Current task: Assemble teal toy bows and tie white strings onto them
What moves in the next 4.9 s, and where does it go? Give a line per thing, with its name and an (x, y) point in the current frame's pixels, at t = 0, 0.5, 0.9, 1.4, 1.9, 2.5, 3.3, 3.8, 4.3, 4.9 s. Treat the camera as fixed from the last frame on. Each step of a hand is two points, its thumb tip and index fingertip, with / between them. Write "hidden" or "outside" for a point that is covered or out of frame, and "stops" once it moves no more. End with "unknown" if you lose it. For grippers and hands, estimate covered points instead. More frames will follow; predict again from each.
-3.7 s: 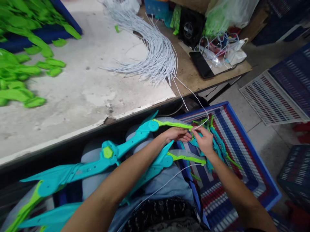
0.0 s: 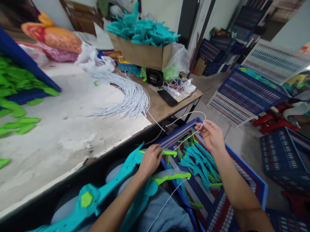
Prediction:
teal toy bow with green tips: (87, 200) (88, 187) (80, 188) (78, 200) (82, 206) (84, 203) (83, 202) (84, 200) (93, 198) (111, 184)
white string: (194, 113) (196, 97) (162, 83) hidden hidden hidden hidden hidden hidden hidden
white string: (155, 121) (155, 121) (155, 121) (151, 119) (160, 126) (158, 127) (158, 127) (160, 133) (140, 160) outside
left hand: (161, 152)/(163, 149) (142, 156)/(144, 152) (128, 160)/(130, 156) (150, 159)/(154, 160) (166, 156)/(168, 158) (170, 155)/(171, 158) (173, 155)/(173, 160) (150, 162)/(149, 168) unknown
right hand: (203, 122)/(202, 123) (202, 74)/(203, 76) (166, 87)/(168, 90) (157, 133)/(160, 134) (175, 153)/(176, 154) (174, 153)/(172, 154) (173, 154)/(171, 155) (174, 156)/(174, 145) (174, 152)/(175, 142) (77, 221)/(51, 227)

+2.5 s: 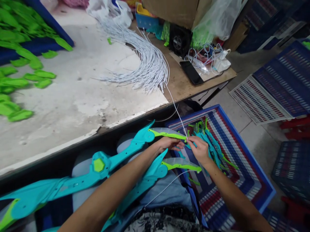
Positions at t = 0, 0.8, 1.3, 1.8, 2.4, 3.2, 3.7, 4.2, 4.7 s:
teal toy bow with green tips: (99, 166) (98, 165) (100, 163) (114, 157) (132, 148) (133, 151) (125, 157) (72, 209) (76, 208)
white string: (175, 108) (175, 109) (178, 116) (157, 142) outside (33, 230) (51, 218) outside outside
left hand: (183, 141)/(182, 144) (186, 142)/(185, 146) (163, 145)/(160, 150) unknown
right hand: (189, 140)/(185, 141) (187, 141)/(184, 142) (186, 143)/(189, 131) (187, 139)/(190, 129) (95, 177)/(74, 176) (103, 170)/(89, 165) (95, 178)/(83, 173) unknown

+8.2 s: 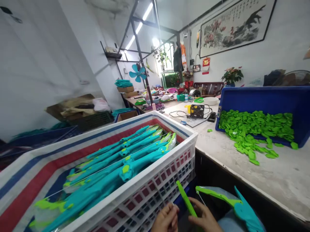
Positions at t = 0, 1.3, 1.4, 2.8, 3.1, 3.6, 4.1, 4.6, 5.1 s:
teal toy bow with green tips: (191, 209) outside outside (202, 212) (197, 190) (200, 200) outside outside outside
white string: (173, 204) outside outside (209, 175) (195, 175) (195, 181) (218, 231) outside outside
left hand: (175, 204)/(178, 208) (192, 185)/(190, 190) (193, 185)/(190, 185) (200, 188)/(200, 194) (199, 174)/(195, 178) (198, 179)/(195, 183) (200, 177)/(195, 181) (207, 185)/(207, 185) (204, 184)/(204, 188)
right hand: (189, 222)/(183, 201) (198, 222)/(194, 203) (198, 225)/(194, 205) (224, 156)/(223, 161) (195, 190)/(192, 192) (199, 184)/(195, 182) (201, 180)/(194, 178) (204, 181)/(202, 187) (206, 183)/(204, 188)

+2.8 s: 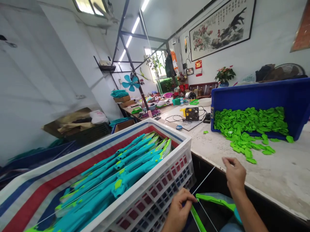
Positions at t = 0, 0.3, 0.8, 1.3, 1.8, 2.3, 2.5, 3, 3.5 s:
teal toy bow with green tips: (233, 209) (233, 209) (233, 209) (233, 209) (233, 209) (233, 209) (233, 209) outside outside
teal toy bow with green tips: (199, 222) (191, 198) (194, 210) outside outside outside outside outside outside
white string: (203, 180) (187, 182) (187, 189) outside outside outside outside outside outside
left hand: (195, 195)/(196, 202) (192, 181)/(189, 185) (190, 187)/(189, 191) (192, 185)/(189, 189) (200, 193)/(201, 192) (197, 191)/(198, 196) (196, 197)/(199, 201) (180, 209)/(182, 208) outside
right hand: (217, 159)/(218, 163) (189, 199)/(185, 201) (193, 192)/(188, 190) (194, 188)/(187, 186) (198, 188)/(197, 194) (200, 190)/(199, 195) (198, 195)/(197, 200) (246, 227)/(246, 219) outside

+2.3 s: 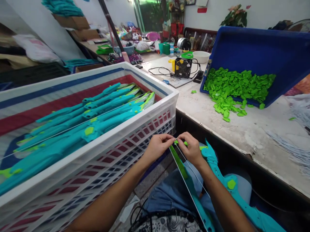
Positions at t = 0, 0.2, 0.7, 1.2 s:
teal toy bow with green tips: (204, 219) (204, 221) (216, 218) (221, 227)
white string: (189, 192) (188, 195) (214, 204) outside
left hand: (177, 139)/(177, 142) (175, 143)/(176, 146) (158, 151)/(161, 150) (209, 205)/(215, 204)
right hand: (179, 139)/(177, 142) (177, 142)/(175, 145) (208, 159)/(208, 155) (227, 186)/(222, 171)

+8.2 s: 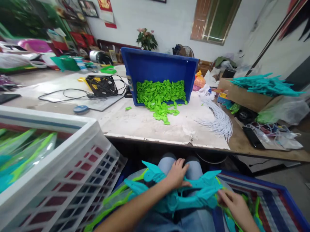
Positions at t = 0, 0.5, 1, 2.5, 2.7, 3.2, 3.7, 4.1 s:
teal toy bow with green tips: (182, 182) (180, 176) (179, 171) (182, 164) (182, 163) (180, 164) stops
handful of green plastic caps: (172, 111) (171, 111) (162, 123) stops
green plastic cap: hidden hidden (183, 101) (185, 133) (186, 134) (181, 164) stops
right hand: (213, 180)/(211, 185) (170, 105)/(173, 102) (174, 105)/(175, 104) (187, 135)/(186, 136) (187, 137)/(185, 136) (181, 167)/(178, 163) (180, 167)/(181, 155) (178, 152)/(177, 151)

